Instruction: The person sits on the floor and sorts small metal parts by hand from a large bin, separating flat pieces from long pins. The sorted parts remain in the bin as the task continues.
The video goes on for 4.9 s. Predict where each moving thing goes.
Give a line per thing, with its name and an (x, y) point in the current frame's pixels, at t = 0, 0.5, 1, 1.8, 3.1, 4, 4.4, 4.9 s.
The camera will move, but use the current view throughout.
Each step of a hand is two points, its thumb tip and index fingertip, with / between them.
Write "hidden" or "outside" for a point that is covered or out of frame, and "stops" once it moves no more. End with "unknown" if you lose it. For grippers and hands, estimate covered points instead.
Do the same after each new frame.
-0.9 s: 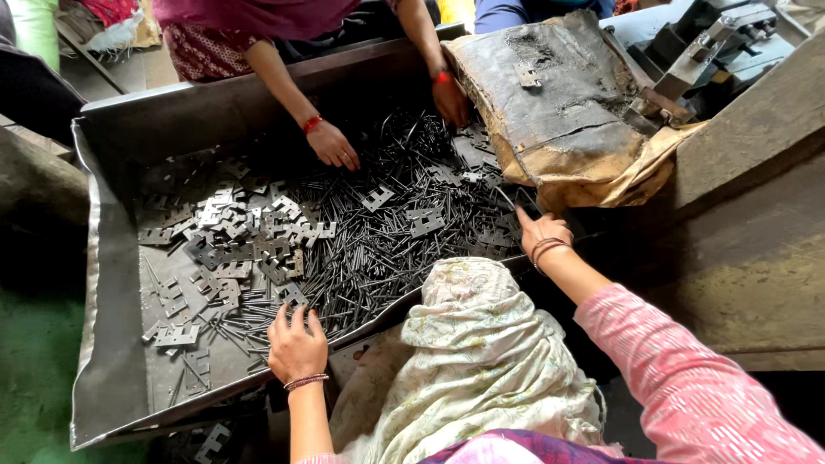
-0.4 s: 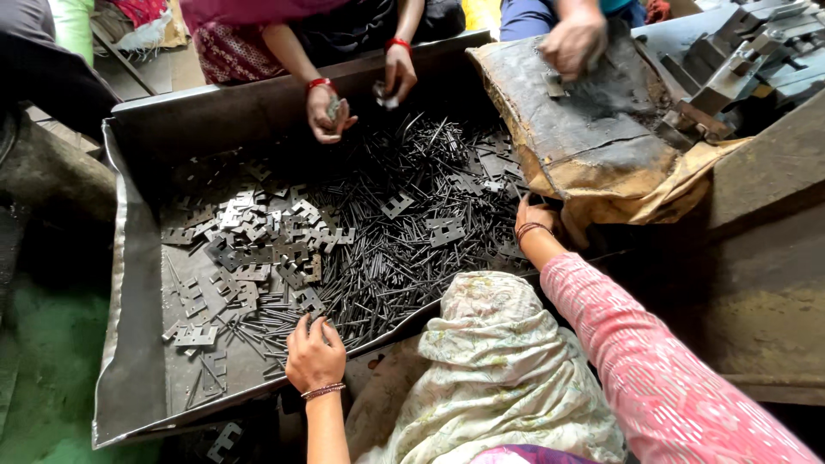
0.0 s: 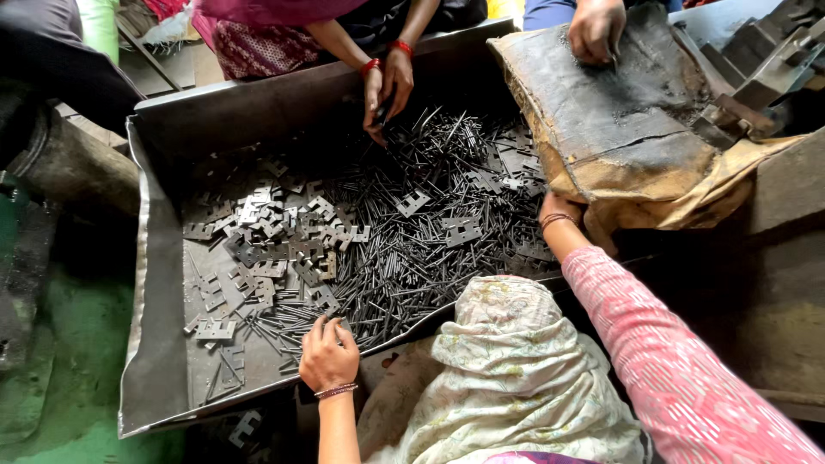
long thin metal rod: hidden hidden hidden (574, 256) (542, 197) (524, 222) (524, 174) (520, 190)
right hand: (541, 200)/(559, 192) (541, 255)/(547, 249) (543, 238)/(548, 239) (623, 261)/(624, 253) (557, 229)/(555, 224) (544, 252)/(552, 256) (535, 198)/(546, 179) (548, 230)/(553, 226)

